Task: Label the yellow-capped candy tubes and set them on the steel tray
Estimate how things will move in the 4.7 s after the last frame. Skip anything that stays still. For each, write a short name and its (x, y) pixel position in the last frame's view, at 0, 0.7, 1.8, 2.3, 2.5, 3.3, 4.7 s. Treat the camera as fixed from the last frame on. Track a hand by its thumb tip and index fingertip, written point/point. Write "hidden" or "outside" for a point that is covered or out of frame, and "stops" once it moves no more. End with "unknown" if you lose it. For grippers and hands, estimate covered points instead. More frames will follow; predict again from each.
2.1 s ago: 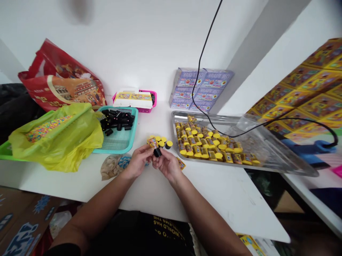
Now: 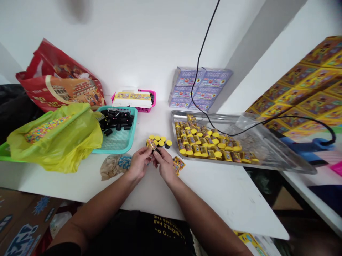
black candy tube with yellow cap: (156, 151) (155, 152) (152, 153) (149, 154) (151, 155) (154, 154) (187, 142)
yellow printed label sleeve: (151, 145) (151, 144) (148, 147) (147, 147) (148, 147) (153, 150) (187, 142)
left hand: (151, 147)/(151, 151) (153, 147)/(151, 150) (151, 148)/(154, 152) (150, 147)/(153, 153) (151, 149)/(155, 158) (157, 151)/(158, 154) (162, 158)/(159, 154)
right hand: (155, 151)/(153, 153) (157, 149)/(155, 154) (155, 156)/(152, 151) (153, 157)/(150, 147) (154, 158)/(150, 151) (152, 160)/(158, 148) (190, 139)/(195, 138)

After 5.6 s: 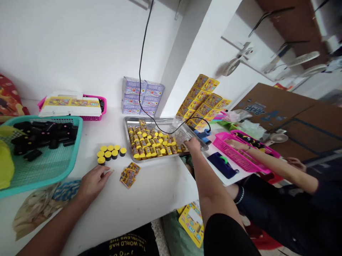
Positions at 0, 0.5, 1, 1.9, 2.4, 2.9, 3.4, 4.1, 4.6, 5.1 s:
black candy tube with yellow cap: (123, 151) (123, 151) (123, 151) (123, 151) (123, 151) (123, 151) (123, 151) (123, 153) (124, 157) (123, 165)
yellow printed label sleeve: hidden hidden hidden hidden hidden (127, 172) (125, 172) (115, 171) stops
left hand: (111, 171)/(110, 170) (105, 168)/(105, 171) (103, 172)/(101, 174) (79, 196)/(83, 184) (125, 172)/(120, 174) (123, 172)/(118, 176) (119, 170)/(117, 177) (120, 171)/(114, 173) (120, 172)/(115, 172) (120, 173)/(118, 170)
right hand: (186, 143)/(189, 141) (181, 134)/(181, 139) (142, 168)/(145, 172) (104, 185)/(103, 184) (139, 171)/(141, 174) (135, 172)/(136, 172) (131, 174)/(132, 170) (124, 155)/(122, 151) (125, 157)/(127, 153) (123, 163)/(126, 159)

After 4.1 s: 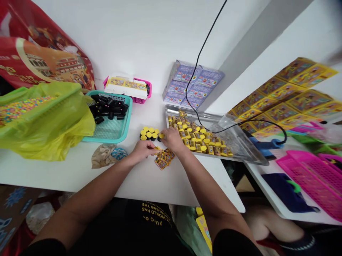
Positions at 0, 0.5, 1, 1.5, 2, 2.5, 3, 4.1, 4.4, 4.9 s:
black candy tube with yellow cap: (162, 137) (167, 140) (165, 146) (164, 145) (164, 145) (161, 145) (160, 146) (162, 143) (156, 144) (155, 144)
yellow printed label sleeve: (157, 149) (158, 149) (158, 149) (159, 148) (157, 152) (157, 150) (157, 151) (160, 145) (156, 141) (154, 141)
left hand: (161, 151)/(155, 151) (162, 152)/(156, 150) (162, 152)/(159, 150) (162, 152)/(160, 150) (161, 149)/(160, 148) (160, 145)/(160, 145) (160, 146)/(156, 147) (154, 137)/(152, 147) (155, 138)/(156, 144) (153, 138)/(154, 140)
right hand: (163, 138)/(161, 134) (169, 140)/(170, 137) (166, 145)/(168, 142) (167, 145)/(169, 142) (165, 145)/(168, 143) (162, 145)/(165, 144) (163, 145)/(165, 143) (162, 146)/(164, 144) (158, 149)/(160, 142) (157, 146)/(156, 140)

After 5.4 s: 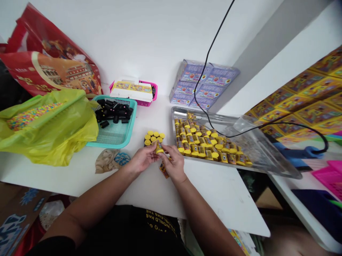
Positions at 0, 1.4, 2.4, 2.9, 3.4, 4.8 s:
black candy tube with yellow cap: (159, 149) (158, 152) (159, 151) (159, 150) (159, 151) (178, 122)
yellow printed label sleeve: (158, 146) (158, 149) (159, 148) (158, 147) (159, 148) (179, 122)
left hand: (157, 143)/(159, 146) (159, 145)/(159, 150) (160, 145)/(158, 150) (158, 144)/(159, 149) (160, 145)/(160, 149) (164, 159)/(161, 162)
right hand: (161, 153)/(161, 145) (161, 154)/(159, 153) (161, 154)/(159, 149) (162, 153)/(159, 148) (163, 152)/(160, 150) (180, 122)/(182, 120)

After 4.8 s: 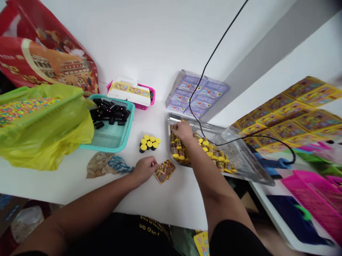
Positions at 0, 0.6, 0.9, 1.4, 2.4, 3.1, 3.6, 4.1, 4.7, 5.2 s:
black candy tube with yellow cap: (143, 148) (143, 148) (143, 148) (143, 148) (159, 156) (161, 159) (156, 167) (155, 165) (159, 160) (155, 159)
yellow printed label sleeve: hidden (164, 169) (163, 170) (157, 163) (145, 159) (152, 160) (150, 155) (150, 154) (152, 162) (150, 164)
left hand: (160, 164)/(156, 167) (158, 171)/(155, 172) (155, 166)/(156, 170) (158, 166)/(155, 166) (149, 162)/(141, 163) (156, 164)/(151, 162) (153, 155)/(148, 159) (153, 157)/(148, 160) (155, 167)/(148, 164) (153, 164)/(151, 162)
right hand: (176, 128)/(177, 127) (174, 171)/(174, 174) (171, 171)/(170, 172) (159, 167)/(160, 167) (161, 151)/(165, 151) (161, 155)/(165, 153) (155, 159)/(154, 153) (153, 157)/(155, 158) (160, 154)/(160, 153) (157, 154)/(160, 152)

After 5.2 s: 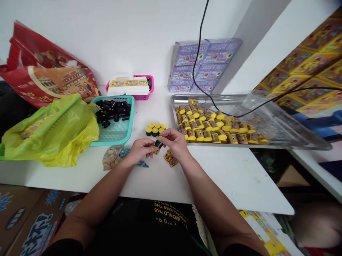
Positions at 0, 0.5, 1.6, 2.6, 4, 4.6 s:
black candy tube with yellow cap: (159, 144) (157, 145) (151, 143) stops
yellow printed label sleeve: (156, 149) (155, 149) (150, 147) (148, 139) stops
left hand: (158, 148)/(157, 148) (157, 144)/(158, 144) (151, 139)/(152, 137) (148, 135)/(148, 138) (148, 136)/(149, 136) (148, 138)/(151, 137)
right hand: (158, 138)/(163, 136) (156, 139)/(161, 139) (154, 140)/(156, 140) (151, 145)/(150, 136) (151, 145)/(147, 141) (153, 142)/(150, 137)

